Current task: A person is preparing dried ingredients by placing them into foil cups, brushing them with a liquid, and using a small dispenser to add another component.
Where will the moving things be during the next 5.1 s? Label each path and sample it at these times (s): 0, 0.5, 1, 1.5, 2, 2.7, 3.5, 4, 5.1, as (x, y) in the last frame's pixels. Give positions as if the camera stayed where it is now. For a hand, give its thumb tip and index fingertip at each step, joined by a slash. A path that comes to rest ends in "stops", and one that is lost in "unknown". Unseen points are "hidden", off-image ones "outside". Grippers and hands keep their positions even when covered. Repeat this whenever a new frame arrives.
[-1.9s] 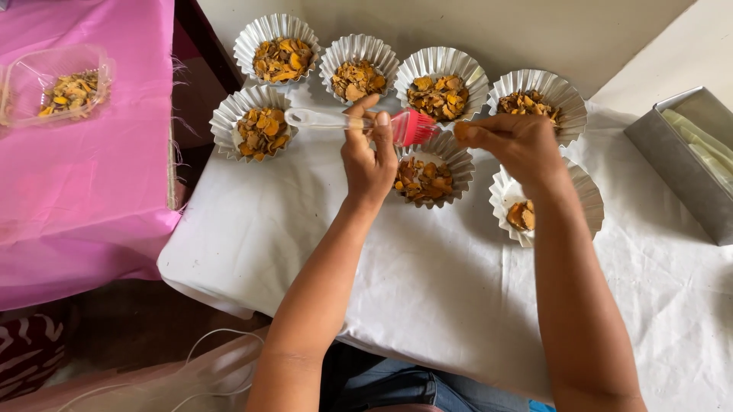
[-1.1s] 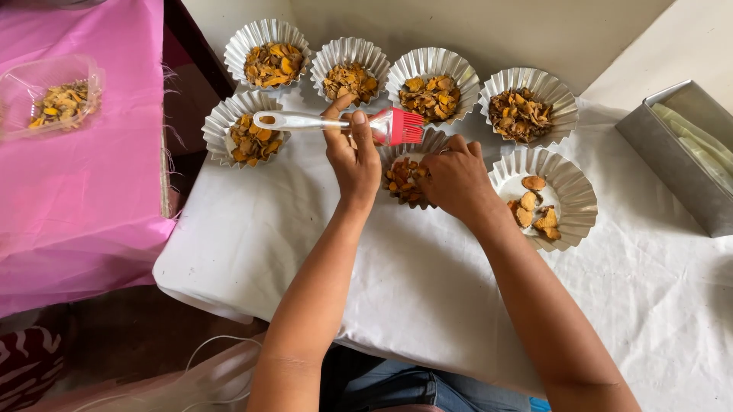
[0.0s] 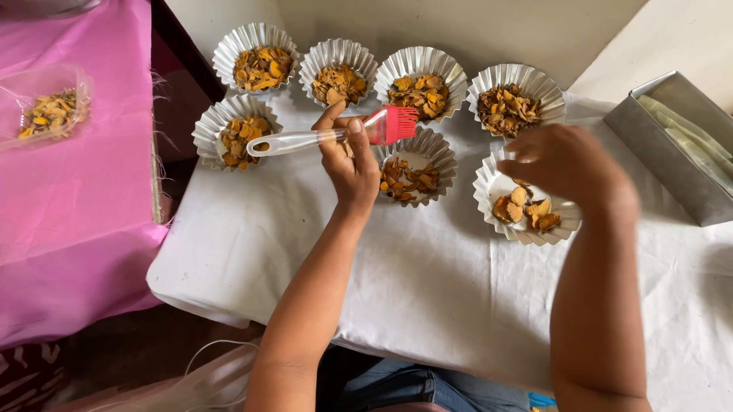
red silicone brush with clear handle: (339, 134) (334, 132) (347, 143) (328, 133) (321, 129) (327, 121) (333, 123) (325, 123) (324, 119)
left hand: (354, 127)/(342, 105) (349, 124)/(339, 103) (363, 133)/(354, 112) (345, 123)/(332, 103) (338, 118)/(325, 98) (319, 109)/(320, 96) (337, 113)/(337, 103) (309, 109)/(315, 105) (343, 105)/(302, 89)
right hand: (500, 163)/(507, 153) (424, 171)/(429, 172) (441, 142)/(435, 135) (438, 160)/(435, 147) (402, 171)/(407, 169) (415, 159)/(412, 150) (520, 176)/(521, 165) (519, 96)/(480, 104) (422, 158)/(411, 138)

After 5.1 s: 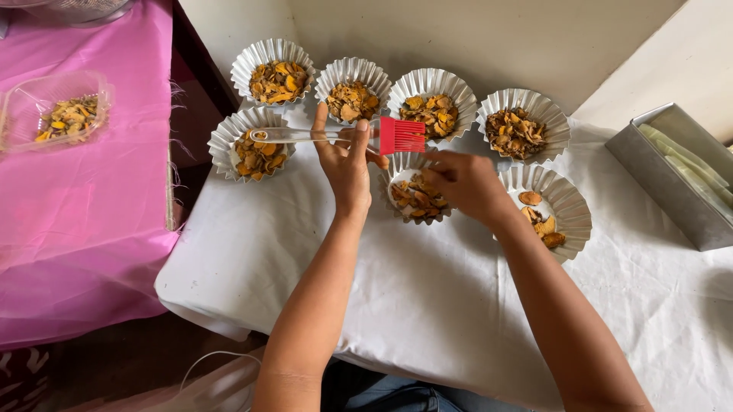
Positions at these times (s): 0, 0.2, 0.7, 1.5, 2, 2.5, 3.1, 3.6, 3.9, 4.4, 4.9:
red silicone brush with clear handle: (341, 135) (370, 144) (360, 152) (356, 138) (353, 139) (374, 147) (363, 144) (348, 145) (355, 145) (365, 152) (359, 150)
left hand: (361, 123)/(321, 106) (401, 137)/(356, 100) (396, 144)/(350, 111) (384, 137)/(349, 110) (379, 133)/(342, 110) (406, 144)/(367, 107) (393, 140)/(354, 111) (371, 134)/(332, 119) (382, 133)/(344, 111) (398, 147)/(360, 116) (392, 142)/(352, 113)
right hand: (433, 176)/(422, 156) (452, 165)/(448, 137) (450, 173)/(448, 153) (475, 187)/(472, 178) (425, 201)/(428, 203) (448, 170)/(445, 150) (486, 175)/(490, 167) (434, 174)/(438, 174) (454, 177)/(456, 173) (520, 182)/(544, 191) (459, 181)/(462, 177)

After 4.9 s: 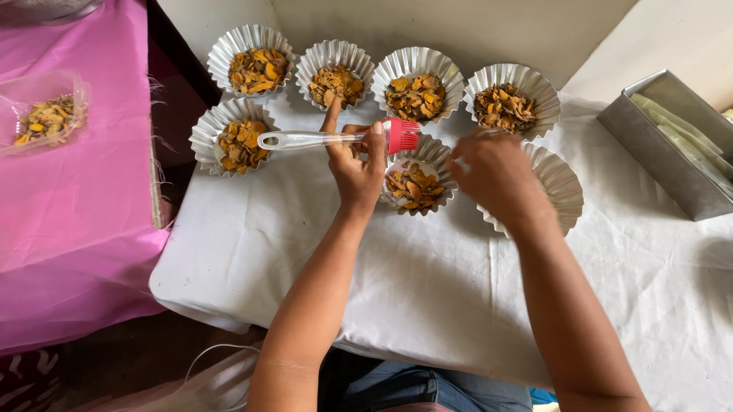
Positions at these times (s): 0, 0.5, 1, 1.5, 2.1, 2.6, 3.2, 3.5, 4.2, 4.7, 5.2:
red silicone brush with clear handle: (344, 137) (339, 139) (359, 142) (347, 142) (348, 145) (388, 163) (363, 145) (355, 144) (356, 146) (368, 153) (352, 143)
left hand: (377, 128)/(334, 100) (373, 127)/(329, 101) (391, 136)/(359, 107) (376, 131)/(337, 111) (376, 134)/(338, 114) (414, 150)/(387, 122) (393, 137)/(358, 110) (385, 135)/(346, 111) (387, 135)/(346, 109) (401, 143)/(364, 113) (383, 134)/(350, 107)
right hand: (450, 164)/(453, 160) (418, 178)/(422, 167) (465, 140)/(463, 130) (427, 182)/(427, 172) (419, 173)/(421, 171) (443, 147)/(443, 142) (505, 169)/(504, 165) (410, 196)/(418, 189) (444, 145)/(440, 145) (446, 146)/(441, 144) (562, 186)/(564, 179)

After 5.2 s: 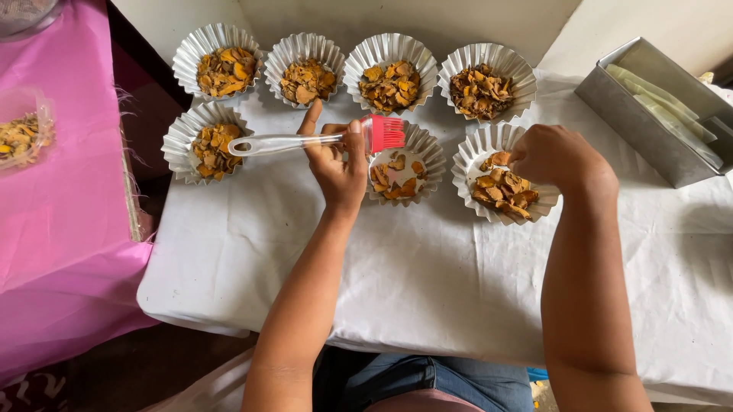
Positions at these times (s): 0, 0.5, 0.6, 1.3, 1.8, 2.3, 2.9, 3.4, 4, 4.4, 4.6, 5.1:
red silicone brush with clear handle: (323, 140) (310, 137) (313, 138) (341, 137) (331, 141) (339, 139) (334, 146) (328, 144) (330, 147) (340, 149) (346, 146) (337, 144)
dried orange slice: hidden hidden hidden (426, 127) (482, 142) hidden hidden hidden hidden hidden hidden hidden
dried orange slice: hidden hidden hidden hidden hidden hidden hidden (400, 178) (436, 156) (477, 141) hidden hidden
left hand: (353, 128)/(317, 103) (341, 122)/(300, 103) (344, 123)/(305, 104) (373, 132)/(341, 106) (366, 129)/(329, 106) (369, 130)/(337, 107) (361, 131)/(326, 111) (357, 128)/(321, 109) (365, 133)/(330, 107) (372, 136)/(340, 109) (379, 132)/(349, 105) (366, 132)/(334, 108)
right hand: (540, 167)/(541, 159) (407, 195)/(402, 179) (412, 186)/(409, 183) (434, 125)/(434, 127) (493, 150)/(497, 143) (473, 220)/(478, 208) (417, 189)/(410, 172) (411, 173)/(405, 163) (440, 157)/(433, 150) (473, 144)/(472, 135) (533, 173)/(530, 162) (420, 187)/(416, 179)

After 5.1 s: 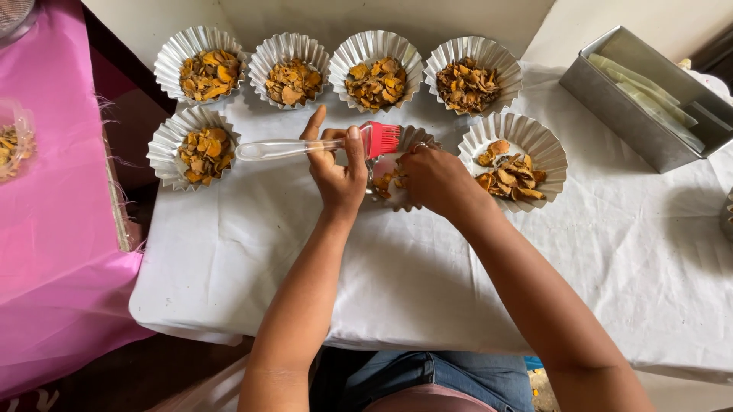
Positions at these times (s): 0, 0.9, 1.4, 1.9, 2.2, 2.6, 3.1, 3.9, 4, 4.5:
red silicone brush with clear handle: (325, 144) (307, 148) (314, 148) (324, 145) (316, 153) (332, 145) (326, 144) (338, 151) (339, 150) (330, 144)
dried orange slice: hidden hidden hidden hidden hidden hidden (394, 173) (493, 150) hidden hidden
left hand: (353, 131)/(320, 108) (338, 133)/(300, 112) (347, 133)/(321, 111) (354, 135)/(327, 111) (341, 137)/(324, 115) (352, 135)/(347, 119) (346, 134)/(344, 119) (359, 144)/(355, 127) (360, 145)/(356, 128) (350, 135)/(348, 120)
right hand: (411, 183)/(406, 175) (408, 139)/(405, 135) (420, 133)/(421, 121) (495, 155)/(495, 150) (465, 225)/(453, 206) (410, 184)/(402, 170) (400, 176)/(400, 170) (511, 155)/(537, 160) (489, 155)/(530, 168) (413, 179)/(412, 171)

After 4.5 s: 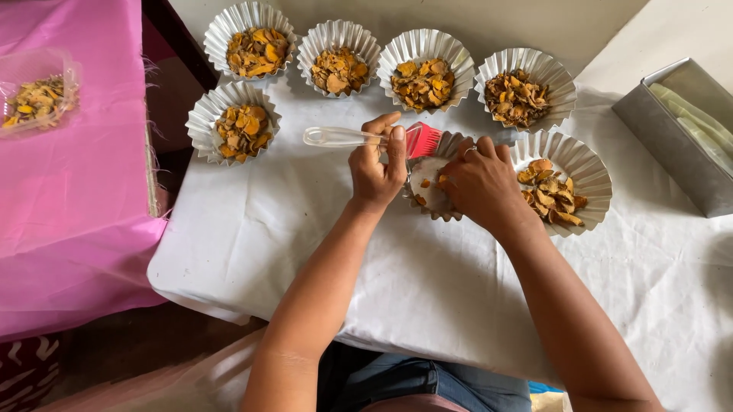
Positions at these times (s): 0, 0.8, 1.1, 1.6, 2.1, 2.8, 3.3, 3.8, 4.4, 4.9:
red silicone brush with clear handle: (376, 138) (395, 157) (392, 153) (386, 148) (382, 148) (379, 143) (371, 139) (373, 140) (387, 142) (386, 141)
left hand: (398, 131)/(398, 117) (419, 147)/(424, 133) (418, 147)/(418, 131) (410, 135)/(414, 127) (405, 136)/(409, 125) (400, 133)/(400, 124) (390, 128)/(389, 121) (392, 131)/(391, 122) (412, 139)/(413, 127) (403, 135)/(405, 125)
right hand: (449, 185)/(448, 177) (473, 145)/(473, 145) (578, 172)/(588, 193) (464, 196)/(463, 190) (462, 173)/(466, 178) (524, 165)/(531, 159) (460, 193)/(446, 182) (453, 183)/(456, 183) (545, 137)/(540, 130) (461, 197)/(452, 175)

